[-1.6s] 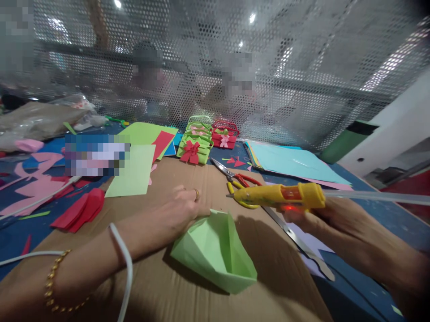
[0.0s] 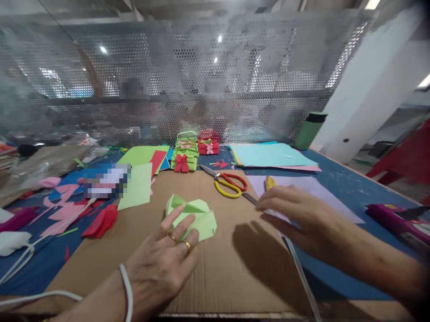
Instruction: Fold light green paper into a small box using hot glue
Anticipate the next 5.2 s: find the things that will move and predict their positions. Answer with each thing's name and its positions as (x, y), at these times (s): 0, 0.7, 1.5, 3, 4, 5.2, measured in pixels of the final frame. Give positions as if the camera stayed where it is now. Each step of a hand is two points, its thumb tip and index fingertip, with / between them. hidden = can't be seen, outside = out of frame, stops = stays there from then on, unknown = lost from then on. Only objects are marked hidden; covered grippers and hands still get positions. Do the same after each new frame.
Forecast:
light green folded paper box: (192, 219) (204, 218) (202, 215) (201, 194) (208, 199) (208, 197)
left hand: (196, 253)/(199, 251) (201, 217)/(198, 225) (205, 219)/(203, 231) (206, 205)/(211, 209) (209, 212)/(221, 216) (209, 206)/(215, 209)
right hand: (266, 214)/(258, 217) (227, 224)/(220, 221) (219, 225)/(215, 229) (221, 206)/(219, 212) (218, 214)/(223, 208) (227, 216)/(222, 213)

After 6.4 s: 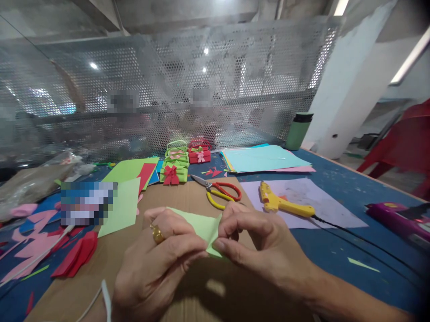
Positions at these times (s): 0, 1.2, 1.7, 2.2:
light green folded paper box: (200, 229) (194, 230) (203, 233) (197, 249)
left hand: (197, 246)/(207, 249) (189, 254)/(206, 252) (193, 251)/(209, 247) (179, 214)/(187, 218)
right hand: (214, 242)/(220, 251) (221, 244)/(209, 248) (226, 240)/(209, 249) (272, 180)/(258, 176)

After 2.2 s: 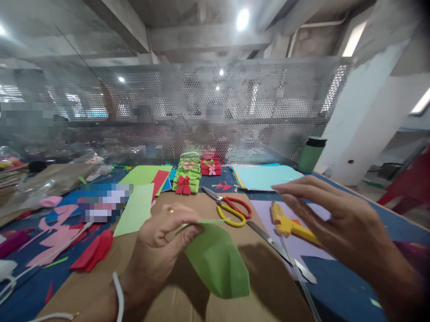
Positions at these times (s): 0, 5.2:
light green folded paper box: (216, 259) (220, 270)
left hand: (200, 224)/(207, 228) (203, 237)/(213, 239)

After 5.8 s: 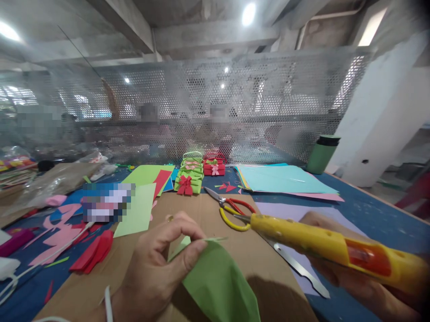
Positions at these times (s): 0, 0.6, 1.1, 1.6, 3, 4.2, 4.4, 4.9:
light green folded paper box: (216, 282) (180, 248) (193, 295) (193, 295) (215, 274) stops
yellow hot glue gun: hidden (325, 201) (307, 239) (306, 252) (253, 231) (256, 244) (244, 246) (245, 248)
left hand: (201, 240)/(204, 247) (207, 275)/(218, 260) outside (174, 250)/(193, 238) outside/(227, 310) (231, 315)/outside (232, 316)/(217, 321) outside

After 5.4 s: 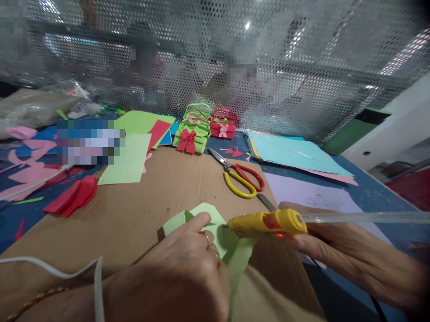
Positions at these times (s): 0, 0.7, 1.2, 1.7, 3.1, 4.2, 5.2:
light green folded paper box: (218, 240) (219, 241) (214, 231) (213, 228) (208, 268) (205, 272) (225, 284)
yellow hot glue gun: (270, 224) (268, 226) (285, 217) (368, 200) (357, 236) stops
left hand: (244, 308)/(209, 280) (244, 295)/(211, 281) outside/(214, 276) outside/(226, 274) (254, 244)/(232, 227) (239, 247)/(199, 250) (202, 240)/(212, 250)
right hand: (285, 239)/(261, 228) (282, 242)/(260, 229) (298, 233)/(286, 239) (372, 222)/(359, 219) unknown

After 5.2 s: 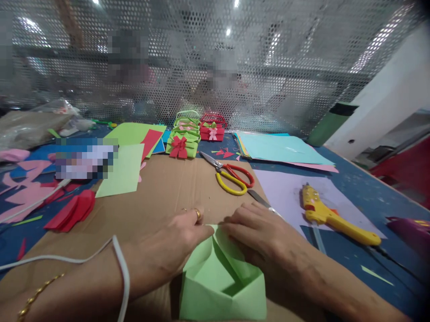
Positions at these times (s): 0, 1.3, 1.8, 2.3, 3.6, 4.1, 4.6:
light green folded paper box: (223, 276) (222, 276) (222, 275) (222, 275) (223, 280) (224, 284) (224, 270)
left hand: (198, 238)/(210, 246) (204, 241)/(211, 238) (205, 240)/(212, 237) (185, 221)/(190, 237) (189, 241)/(190, 235) (190, 242)/(192, 243) (197, 225)/(198, 227)
right hand: (236, 236)/(225, 240) (241, 238)/(239, 253) (241, 237)/(238, 250) unknown

